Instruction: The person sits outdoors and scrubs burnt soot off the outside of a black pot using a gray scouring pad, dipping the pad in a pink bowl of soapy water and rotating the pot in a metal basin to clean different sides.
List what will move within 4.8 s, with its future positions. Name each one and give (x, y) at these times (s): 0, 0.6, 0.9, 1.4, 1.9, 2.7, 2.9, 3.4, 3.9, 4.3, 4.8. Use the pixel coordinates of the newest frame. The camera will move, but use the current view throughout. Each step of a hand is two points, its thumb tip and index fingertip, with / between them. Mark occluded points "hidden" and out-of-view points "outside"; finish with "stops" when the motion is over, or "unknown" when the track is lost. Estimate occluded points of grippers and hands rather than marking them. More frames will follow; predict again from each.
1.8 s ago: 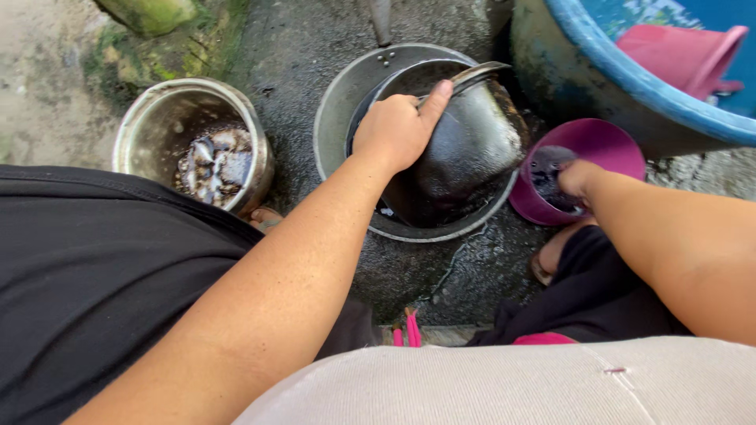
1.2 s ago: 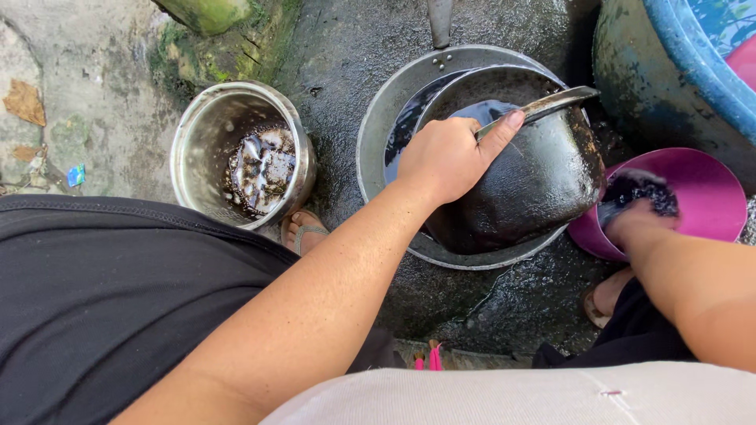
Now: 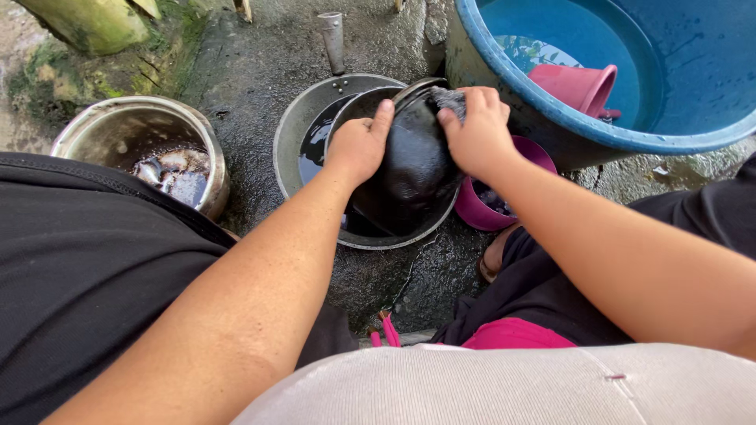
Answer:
gray scouring pad: (449, 103) (458, 94) (445, 106) (455, 97) (462, 103) (466, 126) (457, 121) (434, 123) (434, 117) (445, 110) (441, 111)
left hand: (390, 101)/(384, 134) (414, 108)/(403, 135) (417, 107)/(407, 133) (411, 105)/(404, 130) (407, 107)/(400, 133) (395, 84)/(389, 87) (416, 107)/(390, 124) (407, 95)/(396, 121) (409, 96)/(396, 125) stops
right hand: (428, 96)/(450, 65) (441, 88)/(446, 82) (431, 100)/(440, 80) (433, 95)/(441, 88) (448, 102)/(455, 95) (457, 111)/(458, 103) (441, 115)/(448, 107) (425, 116)/(432, 103) (424, 110)/(430, 101) (428, 106)/(448, 100) (431, 105)/(448, 100)

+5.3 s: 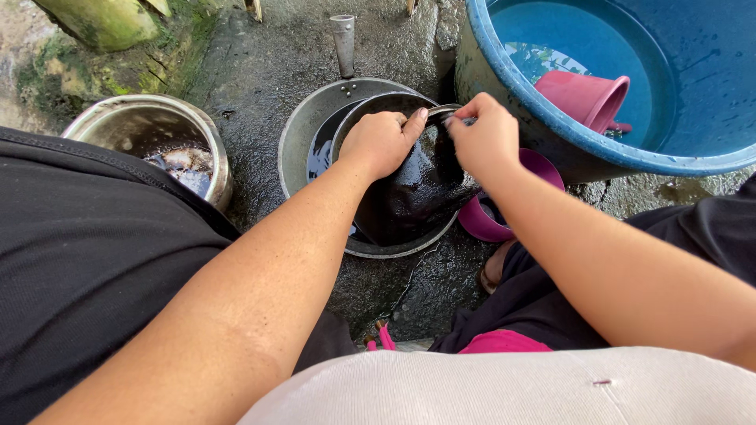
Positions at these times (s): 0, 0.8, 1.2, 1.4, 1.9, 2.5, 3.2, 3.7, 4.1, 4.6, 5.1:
gray scouring pad: (456, 120) (464, 120) (462, 119) (458, 121) (473, 134) (471, 147) (462, 154) (474, 143) (474, 139) (456, 134) (472, 139)
right hand: (441, 114)/(455, 113) (447, 118)/(461, 116) (448, 116)/(461, 116) (445, 116)/(457, 115) (461, 125)/(475, 125) (459, 145)/(464, 130) (446, 145)/(453, 130) (454, 122)/(457, 113) (447, 116)/(471, 101) (448, 121)/(455, 112) (451, 125)/(454, 119)

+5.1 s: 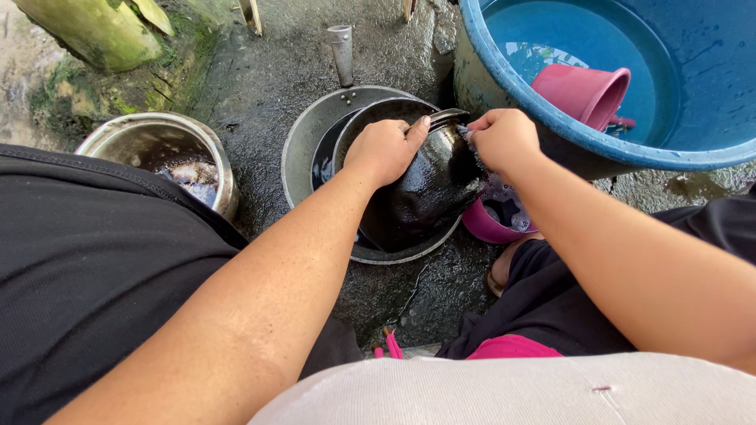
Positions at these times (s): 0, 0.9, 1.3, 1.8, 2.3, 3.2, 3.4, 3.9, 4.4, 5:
soot-blackened pot: (425, 181) (425, 181) (426, 181) (422, 180) (422, 180) (419, 179) (419, 178) (421, 179) (415, 179) (403, 172)
gray scouring pad: (472, 142) (473, 142) (475, 143) (453, 137) (473, 145) (452, 152) (466, 151) (456, 146) (455, 164) (513, 153)
left hand: (429, 118)/(408, 143) (428, 118)/(408, 140) (427, 120)/(407, 141) (424, 120)/(406, 144) (425, 118)/(404, 141) (425, 118)/(406, 141) (425, 118)/(407, 138) (427, 118)/(408, 140) (423, 120)/(405, 143) (390, 113)/(371, 136)
right hand: (451, 128)/(454, 123) (454, 128)/(456, 120) (451, 130)/(455, 125) (449, 128)/(453, 122) (455, 133)/(457, 130) (451, 143)/(454, 135) (456, 143)/(458, 137) (449, 139)/(452, 132) (449, 148)/(452, 141) (483, 124)/(482, 139)

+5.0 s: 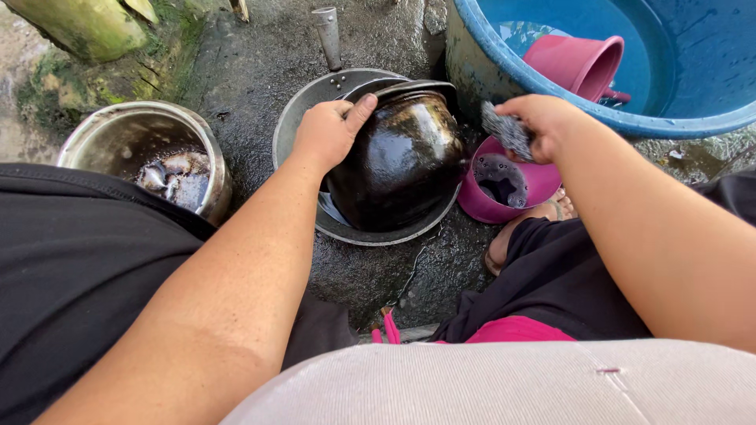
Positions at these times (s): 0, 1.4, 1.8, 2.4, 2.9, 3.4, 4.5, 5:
gray scouring pad: (506, 130) hidden (523, 163) (434, 145) (454, 131) (433, 132) (436, 118) (439, 126)
left hand: (381, 93)/(363, 118) (388, 104)/(367, 121) (383, 81)/(372, 85) (396, 90)/(384, 94) (400, 93)/(385, 99) (398, 92)/(383, 95) (400, 97)/(387, 101) (404, 101)/(390, 101)
right hand: (475, 101)/(475, 117) (463, 190)/(484, 178) (483, 173)/(479, 150) (420, 156)/(421, 123) (443, 158)/(469, 110) (431, 164)/(422, 105) (425, 134)/(444, 113) (433, 131)/(450, 112)

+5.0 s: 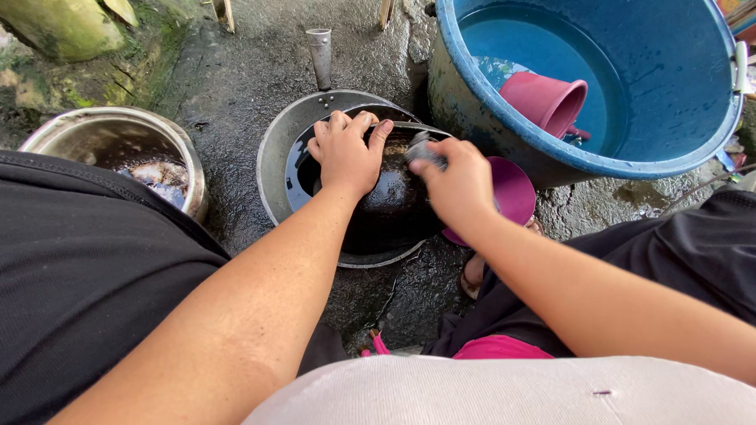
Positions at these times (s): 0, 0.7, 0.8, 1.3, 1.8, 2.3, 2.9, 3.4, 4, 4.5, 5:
gray scouring pad: (423, 152) (423, 149) (451, 151) (433, 164) (456, 175) (441, 164) (456, 173) (432, 170) (431, 173) (446, 161) (437, 170)
right hand: (418, 157)/(434, 140) (418, 147)/(436, 130) (434, 156)/(445, 158) (426, 166)/(443, 153) (438, 165)/(446, 167) (433, 169)/(444, 161) (438, 168)/(450, 173) (426, 163)/(444, 155) (423, 171)/(433, 157) (437, 170)/(442, 154) (434, 167)/(436, 155)

